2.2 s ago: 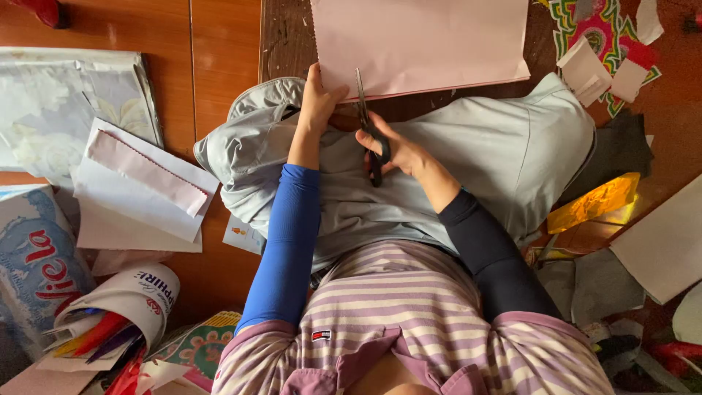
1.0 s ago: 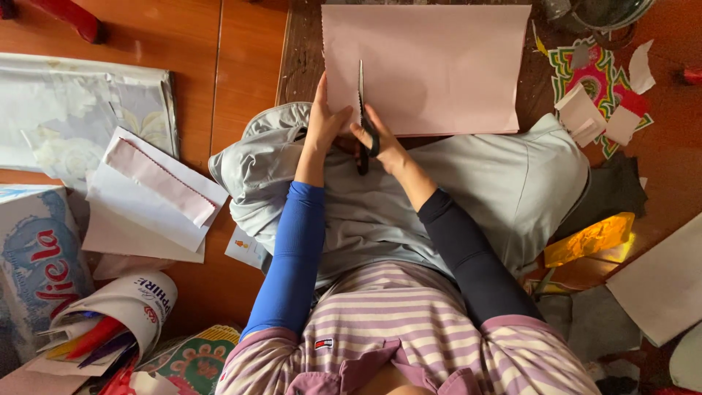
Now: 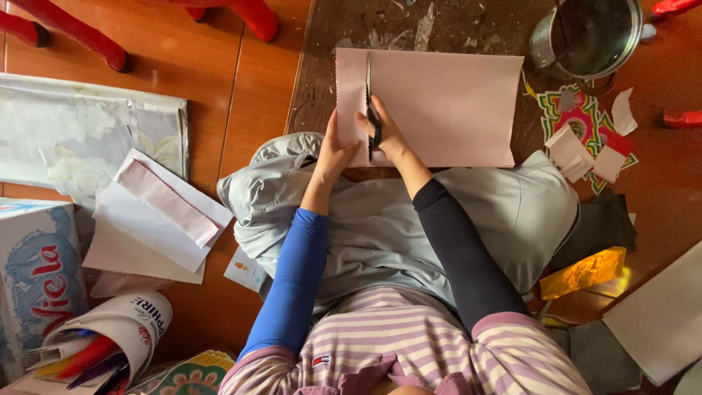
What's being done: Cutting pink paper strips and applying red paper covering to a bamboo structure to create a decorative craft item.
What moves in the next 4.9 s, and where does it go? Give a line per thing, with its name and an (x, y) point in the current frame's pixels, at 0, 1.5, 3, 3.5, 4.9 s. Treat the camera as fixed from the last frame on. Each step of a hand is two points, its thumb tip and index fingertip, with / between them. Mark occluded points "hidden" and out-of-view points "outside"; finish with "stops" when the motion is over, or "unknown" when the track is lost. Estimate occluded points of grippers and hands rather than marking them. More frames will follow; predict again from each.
black-handled pinking shears: (370, 108) (425, 178) (396, 236) (396, 236) (385, 211)
pink paper sheet stack: (428, 109) (440, 145) (422, 133) (423, 139) (425, 139)
pink paper strip: hidden (158, 202) (155, 218) stops
left hand: (358, 142)/(340, 106) (183, 218)/(133, 214) (362, 151)/(346, 141) (366, 167)/(349, 140) (369, 162)/(354, 138)
right hand: (358, 115)/(370, 97) (410, 187)/(426, 156) (394, 249)/(393, 236) (395, 242)/(397, 217) (383, 216)/(381, 194)

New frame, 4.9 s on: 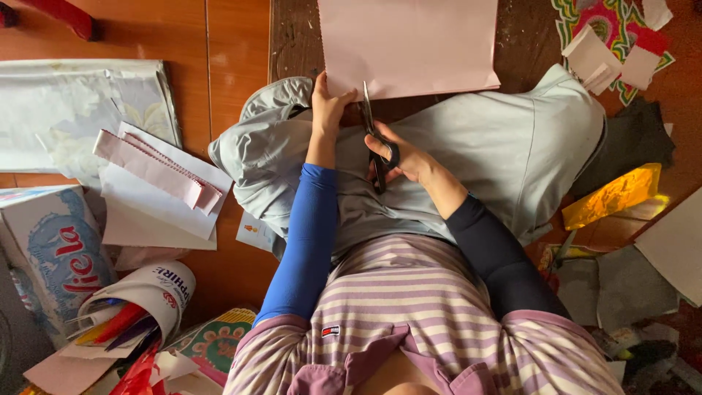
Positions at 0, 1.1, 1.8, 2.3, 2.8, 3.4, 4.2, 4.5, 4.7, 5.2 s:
black-handled pinking shears: (373, 136) (364, 126) (359, 92) (358, 86) (358, 61) (357, 49) (392, 78) (421, 92) (417, 94) (416, 85)
pink paper sheet stack: (408, 44) (404, 41) (403, 48) (399, 51) (406, 49) (406, 65) (412, 76) (412, 76) (412, 76) (411, 62)
pink paper strip: hidden hidden hidden hidden hidden hidden (184, 124) (152, 186) (160, 190) (160, 190)
left hand: (354, 89)/(335, 66) (343, 75)/(326, 61) (347, 92)/(329, 57) (344, 91)/(326, 58) (346, 88)/(329, 55) (346, 99)/(324, 60) (204, 158)/(170, 128) (176, 197)/(140, 189) (180, 196)/(140, 196) (363, 84)/(345, 83)
right hand: (369, 137)/(369, 121) (352, 136)/(357, 111) (355, 96)/(358, 79) (350, 93)/(359, 72) (344, 76)/(358, 46) (342, 51)/(359, 22) (382, 93)/(386, 56) (402, 102)/(424, 75) (399, 105)/(420, 81) (398, 94)/(421, 67)

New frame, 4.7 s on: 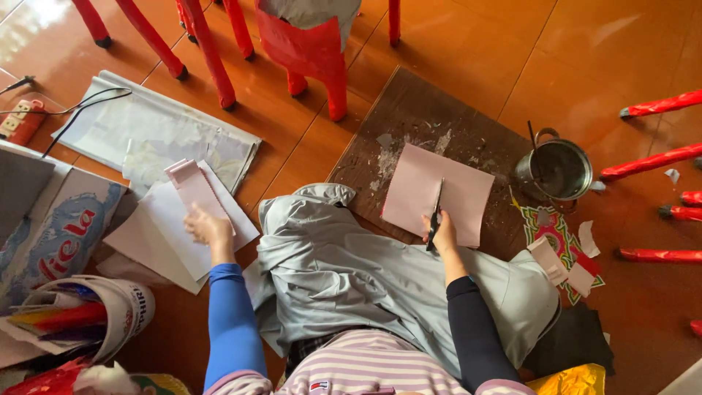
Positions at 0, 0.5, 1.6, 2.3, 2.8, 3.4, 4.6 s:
black-handled pinking shears: (435, 215) (435, 211) (411, 245) (406, 234) (405, 228) (408, 214) (414, 185)
pink paper sheet stack: (439, 194) (439, 189) (430, 178) (436, 186) (438, 191) stops
left hand: (218, 217)/(191, 201) (397, 196)/(384, 191) (398, 202)/(393, 188) (401, 205)/(398, 189) (401, 212)/(395, 183) (402, 208)/(393, 173) (401, 207)/(393, 175)
right hand: (421, 216)/(438, 209) (421, 212)/(441, 201) (411, 243)/(411, 234) (396, 235)/(404, 219) (393, 229)/(406, 218) (395, 214)/(402, 201) (406, 183)/(416, 176)

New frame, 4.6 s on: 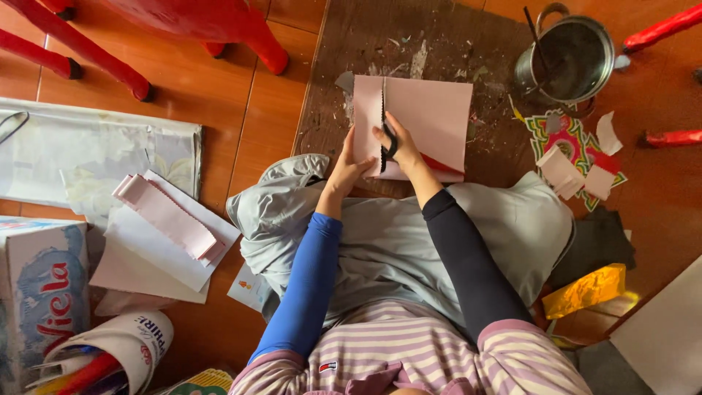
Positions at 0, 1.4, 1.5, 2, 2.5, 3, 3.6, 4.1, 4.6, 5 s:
black-handled pinking shears: (385, 125) (416, 142) (417, 146) (413, 135) (409, 135) (393, 197) (388, 184) (384, 181) (382, 178) (384, 166)
pink paper sheet stack: (415, 125) (401, 125) (401, 125) (401, 125) (399, 115) (381, 100) (391, 123) (389, 121) (392, 125) (395, 130)
left hand: (374, 159)/(357, 123) (197, 232)/(156, 226) (200, 232)/(166, 229) (371, 148)/(358, 153) (384, 156)/(365, 140) (367, 144)/(354, 125) (370, 153)/(358, 129) (367, 155)/(350, 129) (368, 155)/(352, 125) (370, 159)/(355, 126)
right hand: (374, 128)/(386, 112) (401, 151)/(417, 121) (401, 156)/(418, 126) (398, 149)/(416, 119) (395, 147)/(413, 117) (393, 206)/(396, 173) (382, 187)/(387, 170) (378, 183)/(384, 164) (375, 179)/(383, 161) (369, 169)/(379, 149)

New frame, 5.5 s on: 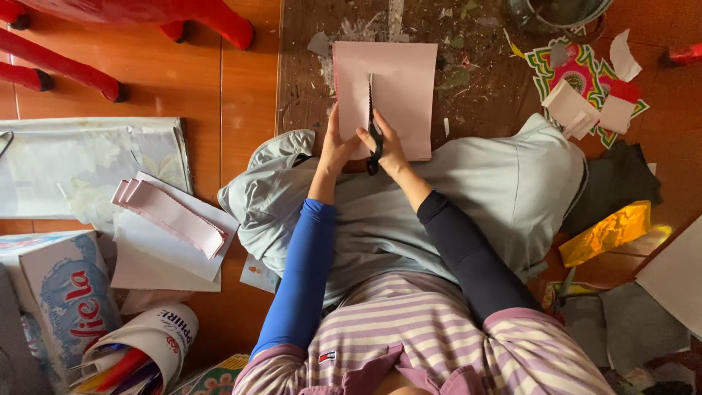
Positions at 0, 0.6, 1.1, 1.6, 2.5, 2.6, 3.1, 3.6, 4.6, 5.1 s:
black-handled pinking shears: (372, 123) (376, 102) (377, 88) (395, 83) (414, 101) (411, 103) (402, 102) (398, 171) (386, 151) (385, 142)
pink paper sheet stack: (386, 99) (391, 95) (404, 93) (405, 90) (405, 90) (405, 90) (400, 93) (360, 75) (368, 82) (375, 82)
pink paper strip: hidden hidden hidden (270, 99) (172, 209) stops
left hand: (362, 132)/(342, 99) (361, 134)/(343, 97) (363, 134)/(346, 95) (285, 137)/(258, 109) (303, 129)/(295, 113) (361, 130)/(354, 118) (390, 138)/(370, 123) (360, 110)/(346, 97) (367, 121)/(351, 104) (371, 127)/(358, 105)
right hand: (359, 129)/(373, 108) (360, 110)/(378, 88) (358, 94)/(381, 69) (383, 89)/(391, 63) (399, 111)/(413, 84) (397, 108)/(412, 80) (387, 111)/(407, 83) (396, 180)/(402, 154) (372, 166)/(382, 135) (375, 148)/(389, 129)

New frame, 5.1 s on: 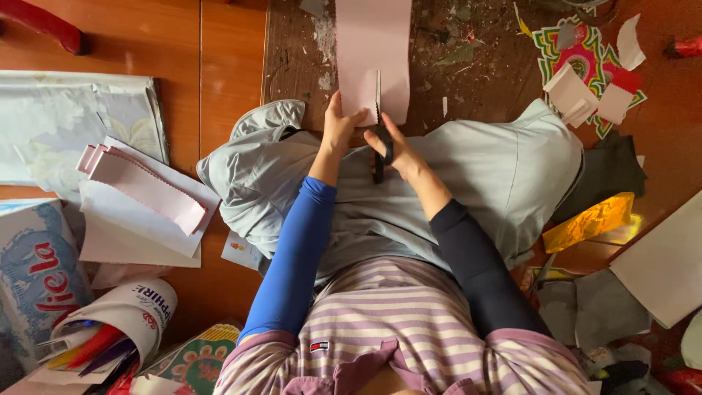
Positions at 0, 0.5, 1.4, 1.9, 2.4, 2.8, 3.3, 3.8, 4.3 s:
black-handled pinking shears: (380, 127) (381, 118) (382, 97) (382, 82) (381, 61) (375, 75) (511, 30) (506, 44) (492, 45)
pink paper sheet stack: (373, 60) (376, 68) (380, 74) (382, 74) (387, 72) (396, 69) (396, 69) (396, 69) (390, 64)
pink paper strip: hidden hidden hidden hidden hidden (343, 79) (128, 184) (140, 192) (140, 192)
left hand: (365, 110)/(353, 85) (365, 111)/(348, 75) (367, 116)/(352, 81) (366, 118)/(353, 82) (367, 118)/(353, 81) (344, 119)/(328, 83) (163, 199)/(129, 187) (268, 71)/(257, 44) (382, 15)/outside
right hand: (368, 133)/(384, 113) (370, 126)/(379, 108) (367, 104)/(380, 80) (364, 85)/(382, 64) (359, 70)/(387, 42) (358, 77)/(383, 49) (492, 68)/(504, 36) (499, 82)/(521, 29) (490, 85)/(505, 37)

